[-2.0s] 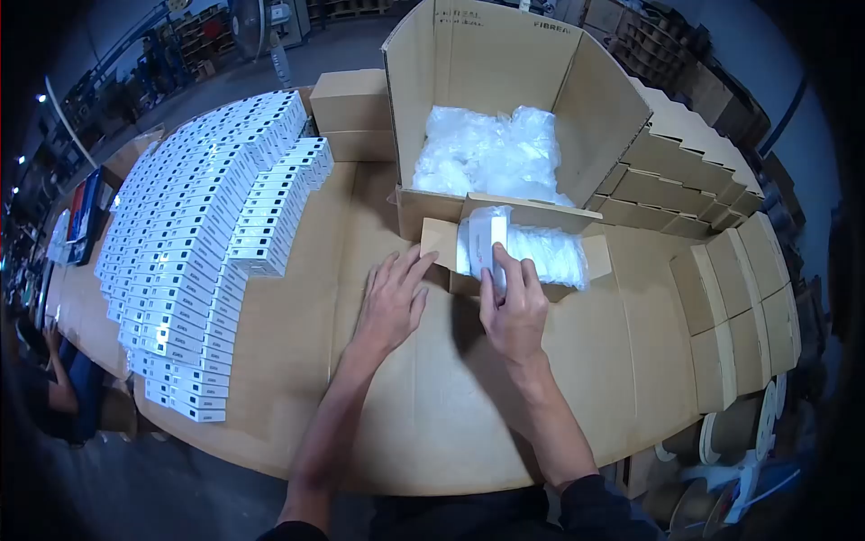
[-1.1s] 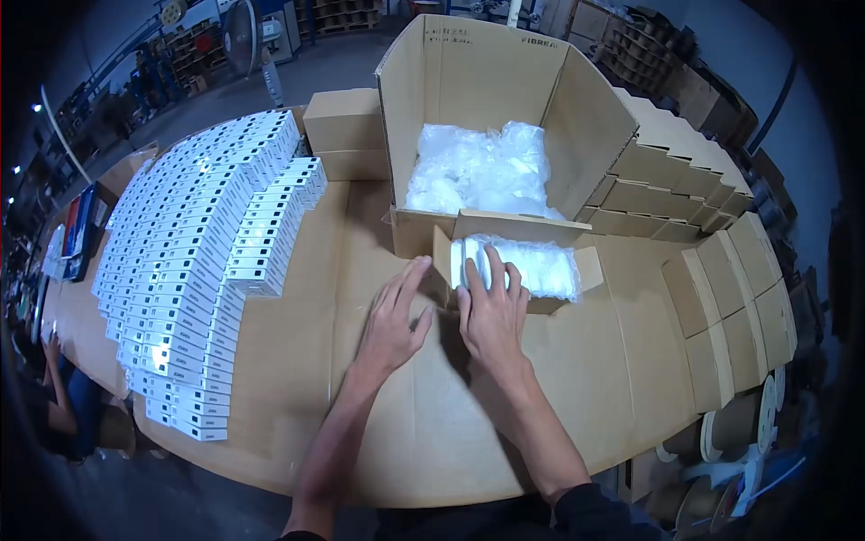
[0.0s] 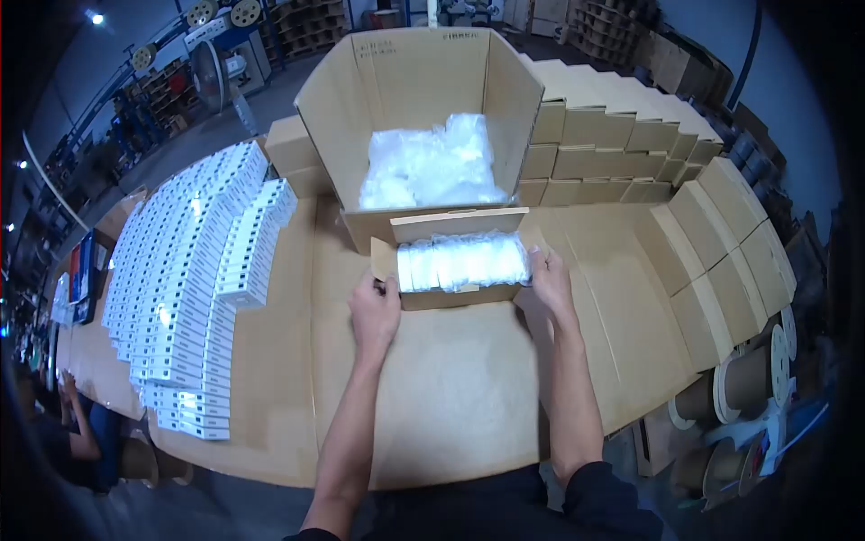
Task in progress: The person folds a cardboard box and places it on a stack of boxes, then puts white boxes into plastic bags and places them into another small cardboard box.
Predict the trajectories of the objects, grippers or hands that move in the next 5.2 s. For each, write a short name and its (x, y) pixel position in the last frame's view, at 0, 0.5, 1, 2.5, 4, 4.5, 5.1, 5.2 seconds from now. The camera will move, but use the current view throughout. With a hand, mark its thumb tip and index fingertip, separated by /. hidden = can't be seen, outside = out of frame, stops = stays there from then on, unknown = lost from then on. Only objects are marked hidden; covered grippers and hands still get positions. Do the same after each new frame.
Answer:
small brown cardboard box: (459, 268) (469, 312) (469, 311) (462, 308) (469, 319) stops
white box in plastic bag: (419, 266) (424, 326) (424, 326) hidden hidden hidden hidden hidden
left hand: (390, 275)/(388, 282) (404, 273)/(399, 275) (403, 333)/(367, 288) (461, 339)/(384, 272) (463, 368)/(466, 341) (460, 361)/(463, 344) (460, 356)/(454, 354) (460, 356)/(455, 356)
right hand: (534, 244)/(530, 249) (550, 303)/(537, 305) (511, 360)/(529, 300) (467, 341)/(515, 301) (504, 359)/(504, 334) (485, 360)/(485, 348) (483, 354)/(491, 353) (485, 354)/(491, 355)

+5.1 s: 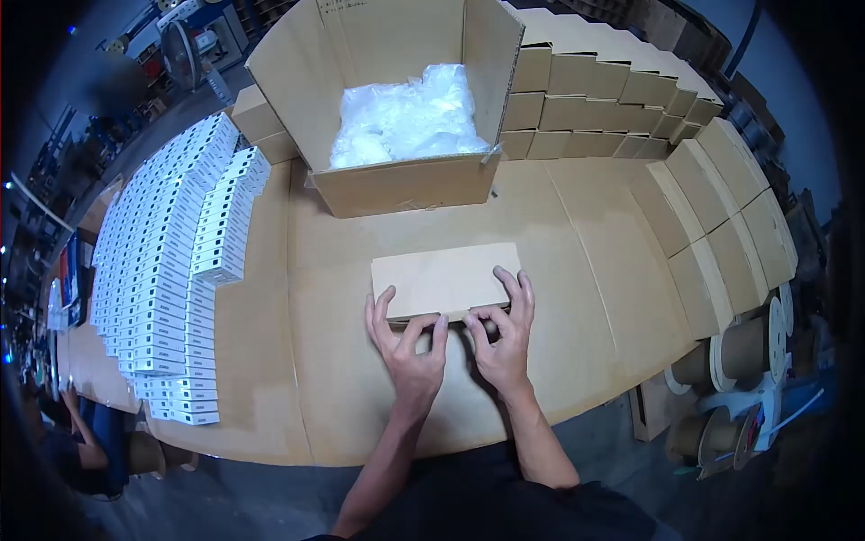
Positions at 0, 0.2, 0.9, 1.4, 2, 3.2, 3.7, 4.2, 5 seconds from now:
small brown cardboard box: (447, 283) (447, 284) (450, 281) (446, 285) (685, 196) (715, 168) stops
small brown cardboard box: (531, 60) (531, 60) (531, 60) (531, 60) (531, 60) (531, 60) (520, 26) (568, 25) (442, 266)
left hand: (441, 322)/(434, 321) (441, 322)/(435, 323) (442, 319)/(424, 307) (403, 318)/(384, 283) (674, 171)/(675, 146) (685, 109)/(679, 85) (543, 57)/(515, 35) (585, 52)/(554, 23) (389, 291)/(361, 234)
right hand: (466, 320)/(475, 319) (469, 319)/(475, 321) (470, 307)/(500, 298) (497, 322)/(531, 275) (720, 254)/(752, 248) (708, 170)/(717, 156) (584, 85)/(580, 47) (606, 86)/(607, 43) (481, 291)/(525, 191)

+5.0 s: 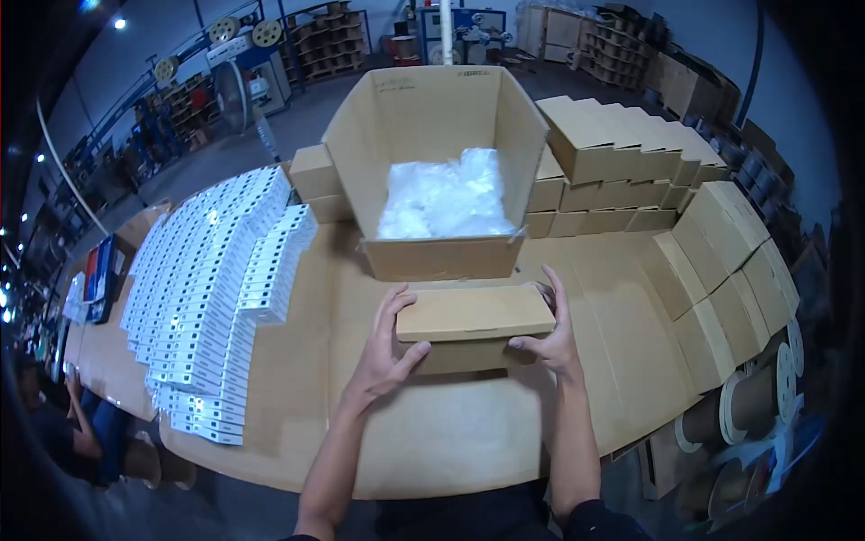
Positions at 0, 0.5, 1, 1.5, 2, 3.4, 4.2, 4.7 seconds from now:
small brown cardboard box: (474, 327) (445, 362) (444, 328) (455, 289) (462, 290) (461, 276) stops
small white product box: hidden hidden hidden hidden hidden (253, 306) (359, 267) (478, 144)
left hand: (430, 344)/(410, 296) (381, 332)/(371, 327) (424, 352)/(395, 311) (420, 301)/(405, 288) (408, 304)/(401, 306) (259, 329)/(246, 305) (351, 310)/(348, 286) (402, 183)/(406, 182)
right hand: (504, 349)/(543, 268) (461, 389)/(493, 326) (472, 345)/(498, 289) (490, 302)/(506, 268) (534, 279)/(527, 280) (290, 307)/(268, 291) (364, 276)/(352, 278) (474, 164)/(462, 158)

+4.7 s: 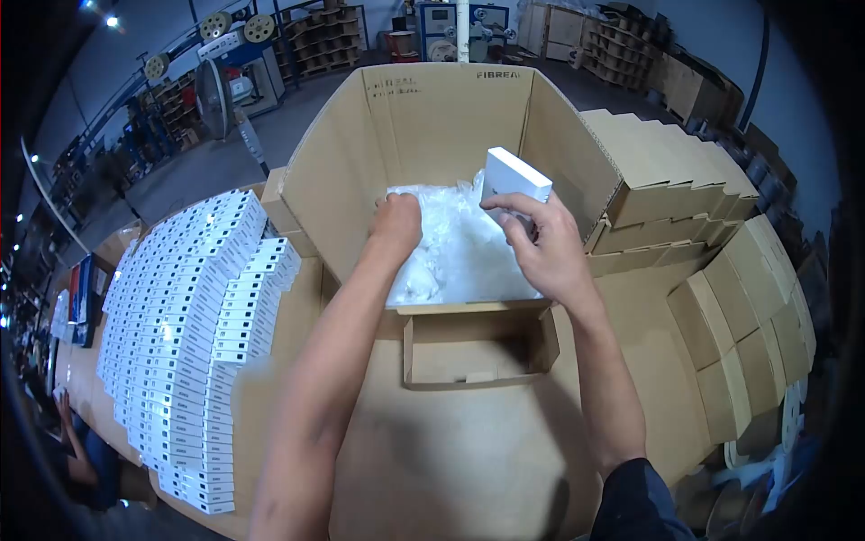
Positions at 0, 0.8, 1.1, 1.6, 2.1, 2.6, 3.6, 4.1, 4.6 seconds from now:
small white product box: (515, 187) (465, 151) (518, 133) (531, 230) (495, 451) (486, 469) (496, 474) (546, 477) (456, 507)
clear plastic bag: hidden (453, 213) (464, 175) (447, 296) (429, 479) (430, 514) (436, 477) (441, 496) (441, 494)
left hand: (402, 218)/(406, 215) (441, 179)/(427, 170) (413, 169)/(396, 156) (394, 269)/(409, 288) (362, 463)/(384, 443) (432, 518)/(424, 518) (423, 493)/(390, 447) (452, 512)/(425, 480) (449, 507)/(416, 473)
right hand: (509, 216)/(490, 205) (457, 179)/(462, 167) (495, 141)/(498, 149) (512, 247)/(502, 267) (463, 489)/(472, 480) (462, 497)/(467, 489) (483, 498)/(485, 494) (554, 494)/(598, 469) (497, 507)/(476, 523)

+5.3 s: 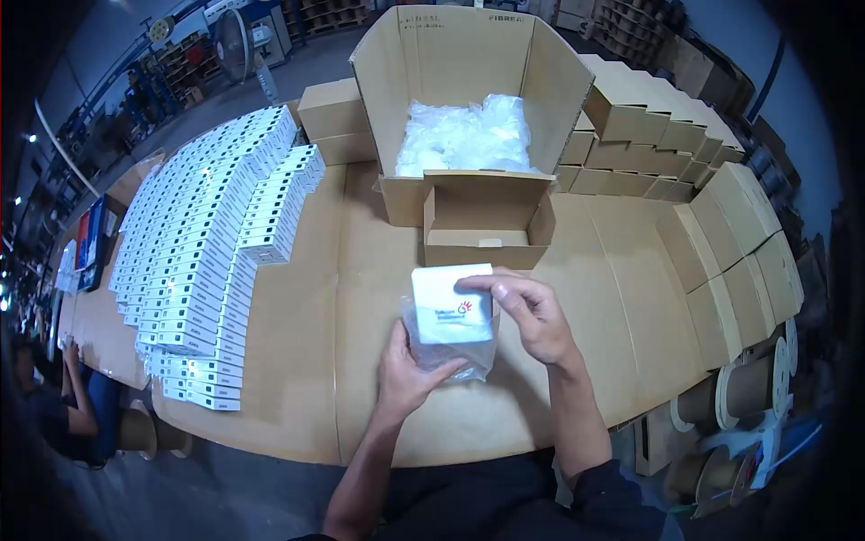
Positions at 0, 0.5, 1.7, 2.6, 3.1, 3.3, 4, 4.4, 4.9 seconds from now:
small white product box: (453, 307) (444, 320) (452, 330) (454, 337) (529, 212) (531, 215) (535, 230) stops
clear plastic bag: (450, 346) (445, 344) (444, 326) (452, 339) (527, 205) (529, 208) (536, 226) stops
left hand: (465, 359)/(430, 318) (411, 329)/(428, 319) (422, 319)/(431, 315) (446, 344)/(445, 329) (448, 286)/(434, 239) (451, 286)/(436, 239) (448, 290)/(436, 241) (409, 301)/(386, 250) (270, 274)/(250, 245)
right hand: (493, 287)/(464, 286) (487, 319)/(485, 308) (490, 328)/(484, 317) (481, 343)/(475, 326) (537, 232)/(542, 222) (536, 232)/(542, 221) (539, 237)/(544, 235) (506, 240)/(518, 215) (311, 252)/(289, 231)

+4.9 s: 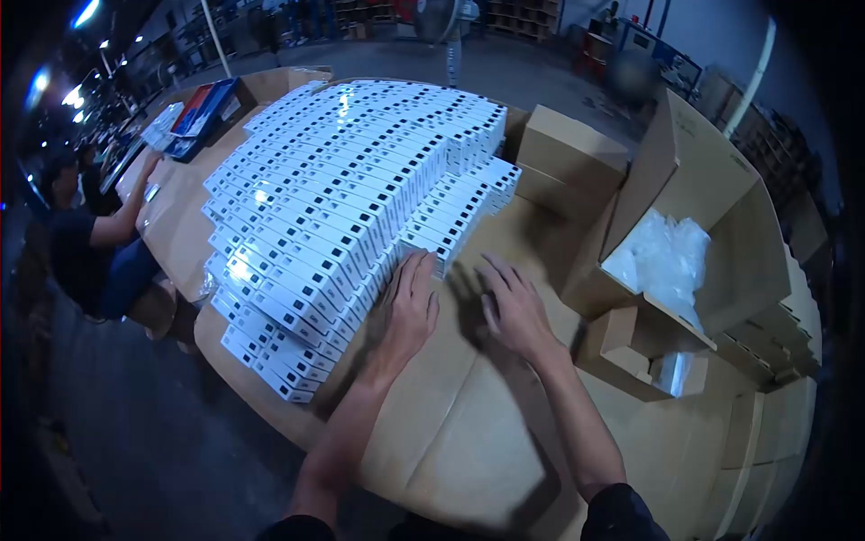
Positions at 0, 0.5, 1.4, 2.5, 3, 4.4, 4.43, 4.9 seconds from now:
small white product box: (423, 257) (419, 269) (753, 284) (733, 369) (669, 453) (695, 454) (690, 454) (656, 463)
clear plastic bag: hidden hidden hidden (714, 364) (632, 448) (600, 472) (601, 472) (595, 467)
left hand: (433, 295)/(431, 255) (414, 284)/(423, 262) (700, 304)/(697, 288) (725, 366)/(732, 349) (669, 402)/(658, 385) (594, 490)/(597, 465) (595, 490)/(598, 465) (594, 482)/(598, 447)
right hand: (491, 298)/(481, 264) (472, 275)/(457, 242) (740, 304)/(735, 286) (708, 385)/(701, 385) (645, 468)/(637, 469) (697, 463)/(711, 461) (692, 462)/(707, 460) (660, 460)/(678, 449)

